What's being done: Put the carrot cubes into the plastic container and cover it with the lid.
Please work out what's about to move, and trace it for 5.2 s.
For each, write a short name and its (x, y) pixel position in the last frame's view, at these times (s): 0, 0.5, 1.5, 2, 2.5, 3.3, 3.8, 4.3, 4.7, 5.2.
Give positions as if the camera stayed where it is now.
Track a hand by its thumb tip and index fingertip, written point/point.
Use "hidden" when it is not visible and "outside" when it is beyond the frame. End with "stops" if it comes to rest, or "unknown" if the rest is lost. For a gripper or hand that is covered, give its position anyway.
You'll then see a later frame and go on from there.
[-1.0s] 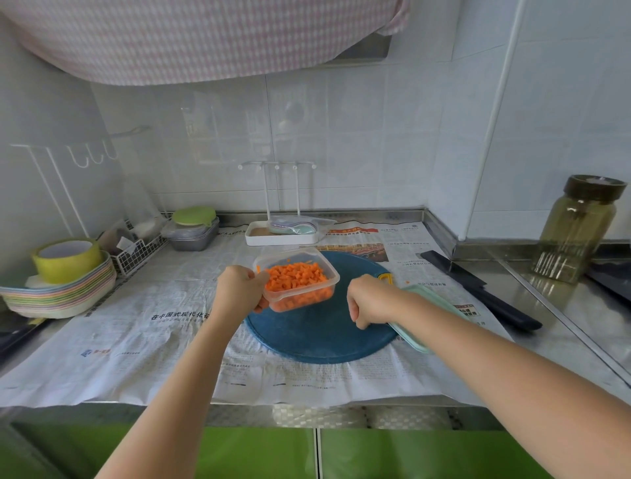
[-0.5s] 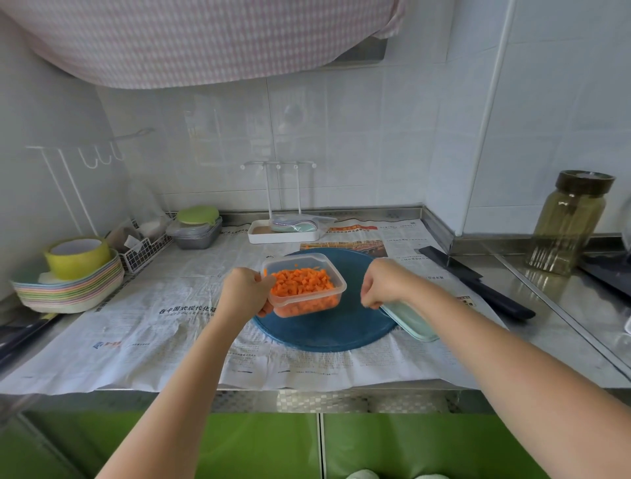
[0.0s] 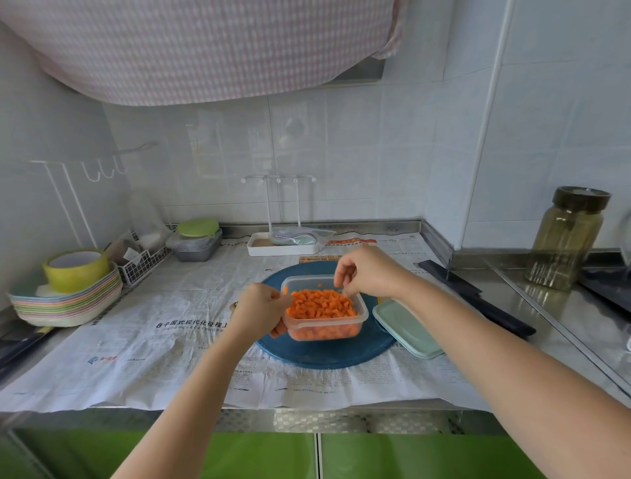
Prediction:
clear plastic container of carrot cubes: (323, 310) (331, 315) (332, 317) (325, 330) (332, 330) (331, 331) (339, 320) (346, 303) (365, 269) (385, 238)
pale green plastic lid: (409, 329) (409, 329) (375, 246) (333, 304) (335, 306) (334, 306) (345, 296) (355, 282) (376, 247) (395, 215)
left hand: (287, 297)/(285, 317) (294, 305)/(294, 325) (298, 296)/(301, 283) (290, 284)/(300, 290) (293, 291)/(300, 278) (301, 280)/(306, 295) (306, 277)/(315, 285) (327, 288)/(320, 272) (354, 261)/(346, 247) (376, 227)/(370, 230)
right hand: (343, 296)/(336, 289) (385, 301)/(380, 280) (382, 249)/(371, 241) (337, 332)/(323, 321) (345, 278)/(356, 259) (344, 270)/(352, 290) (352, 270)/(359, 294) (373, 259)/(368, 270) (398, 237)/(387, 247) (439, 269)/(431, 271)

